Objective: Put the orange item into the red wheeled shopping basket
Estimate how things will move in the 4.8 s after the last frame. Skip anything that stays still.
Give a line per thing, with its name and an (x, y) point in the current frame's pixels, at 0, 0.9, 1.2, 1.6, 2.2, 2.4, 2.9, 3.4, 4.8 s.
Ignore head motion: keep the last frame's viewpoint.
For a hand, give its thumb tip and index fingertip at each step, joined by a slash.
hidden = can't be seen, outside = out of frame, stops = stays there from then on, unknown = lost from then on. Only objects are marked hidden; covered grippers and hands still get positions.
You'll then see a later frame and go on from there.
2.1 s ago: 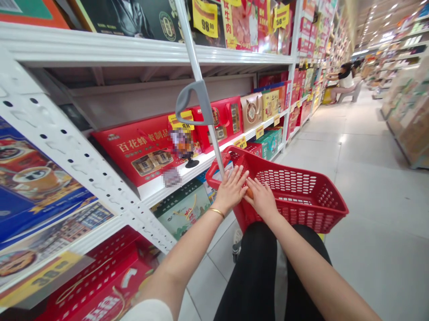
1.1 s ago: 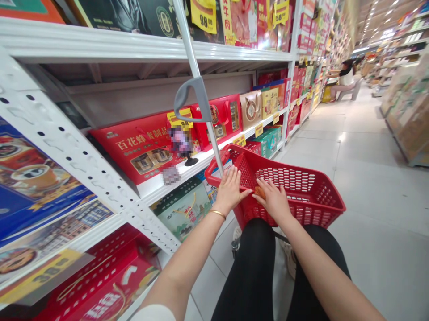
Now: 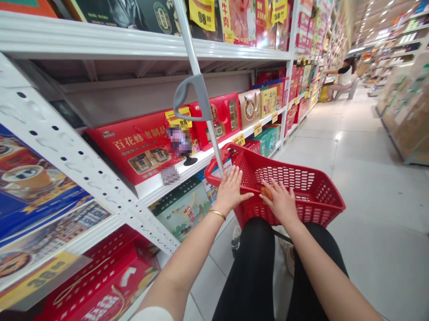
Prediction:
small orange item: (267, 193) (248, 188) (274, 195) (248, 188) (248, 188) (248, 188) (256, 192) (269, 193) (248, 189)
right hand: (262, 194)/(263, 181) (244, 190)/(242, 177) (269, 195)/(269, 182) (245, 190)/(243, 177) (247, 190)/(246, 176) (248, 191)/(246, 176) (255, 192)/(255, 178) (266, 193)/(267, 180) (242, 190)/(247, 177)

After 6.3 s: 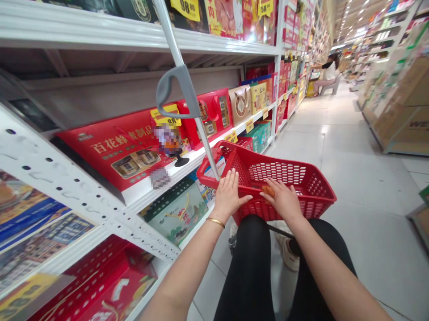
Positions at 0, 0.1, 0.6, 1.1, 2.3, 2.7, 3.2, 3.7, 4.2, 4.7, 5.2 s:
small orange item: (268, 191) (268, 190) (268, 190) (247, 188) (249, 189) (281, 191) (261, 191) (245, 187) (253, 190) (275, 192) (267, 191)
right hand: (262, 190)/(265, 179) (263, 191)/(266, 178) (262, 190)/(264, 179) (242, 189)/(242, 176) (247, 191)/(245, 177) (276, 191)/(276, 181) (260, 192)/(258, 179) (243, 189)/(242, 176) (251, 191)/(251, 176) (270, 192)/(272, 179) (263, 191)/(264, 178)

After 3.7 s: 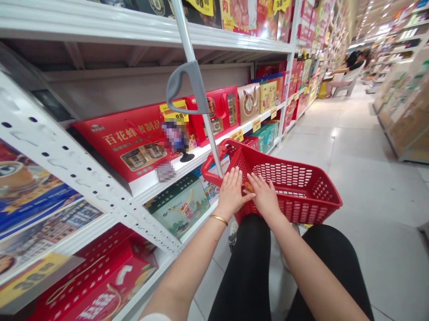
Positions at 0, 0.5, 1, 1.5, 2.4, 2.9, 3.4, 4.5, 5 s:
small orange item: (249, 187) (256, 191) (279, 194) (270, 192) (275, 193) (277, 193) (258, 189) hidden hidden
left hand: (254, 193)/(241, 172) (253, 192)/(241, 171) (253, 192)/(241, 171) (251, 190)/(248, 176) (251, 182)/(246, 171) stops
right hand: (247, 189)/(246, 176) (254, 191)/(255, 176) (274, 193)/(277, 181) (266, 192)/(269, 179) (267, 186)/(270, 178) (279, 187)/(280, 180) (260, 187)/(260, 178) (256, 185)/(257, 178) (278, 188)/(278, 181)

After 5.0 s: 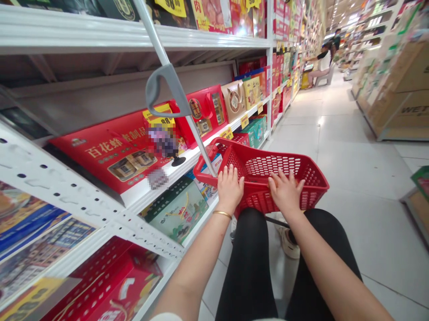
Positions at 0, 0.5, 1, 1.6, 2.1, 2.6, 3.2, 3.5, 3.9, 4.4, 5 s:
small orange item: hidden (275, 186) (263, 184) (248, 182) (265, 185) (264, 185) (263, 184) (264, 186) (254, 185) (243, 183) (257, 180)
right hand: (270, 180)/(270, 173) (276, 180)/(275, 175) (250, 181)/(249, 174) (248, 184)/(246, 175) (260, 183)/(259, 178) (260, 185)/(260, 180) (259, 185)/(259, 178) (259, 184)/(260, 179) (235, 182)/(233, 174) (241, 184)/(247, 167) (251, 179)/(252, 171)

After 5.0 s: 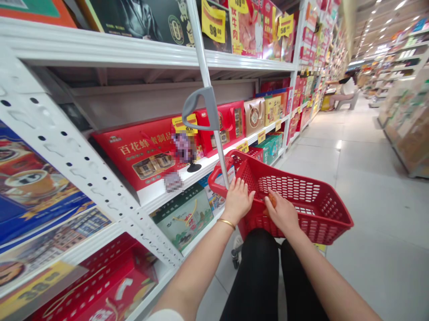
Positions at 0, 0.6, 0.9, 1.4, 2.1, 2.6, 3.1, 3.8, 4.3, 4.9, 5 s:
small orange item: (271, 201) (271, 202) (266, 201) (260, 198) (268, 204) (260, 199) (256, 197) (265, 202) stops
left hand: (255, 192)/(248, 184) (260, 196)/(247, 184) (262, 197)/(249, 183) stops
right hand: (266, 199)/(267, 190) (266, 199)/(268, 190) (264, 200)/(265, 189) (258, 197)/(259, 186) (267, 199)/(267, 191) (259, 197)/(258, 189) (255, 196)/(254, 187) (264, 199)/(263, 190) (256, 196)/(254, 189) (257, 197)/(256, 190) (264, 199)/(263, 192)

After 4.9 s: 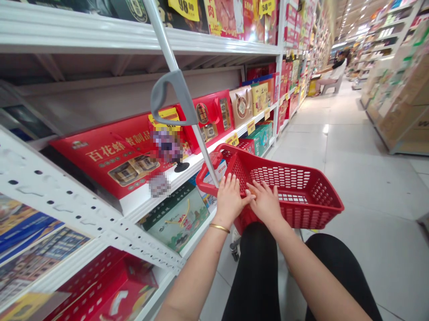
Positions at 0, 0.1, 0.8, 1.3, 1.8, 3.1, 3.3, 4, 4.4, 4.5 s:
small orange item: (258, 196) (258, 196) (274, 197) hidden hidden (257, 195) (256, 195) (255, 199) stops
right hand: (249, 192)/(247, 185) (256, 193)/(254, 186) (270, 194)/(269, 189) (249, 194)/(248, 184) (250, 192)/(250, 182) (254, 194)/(253, 184) (253, 193)/(253, 185) (252, 195)/(253, 188) stops

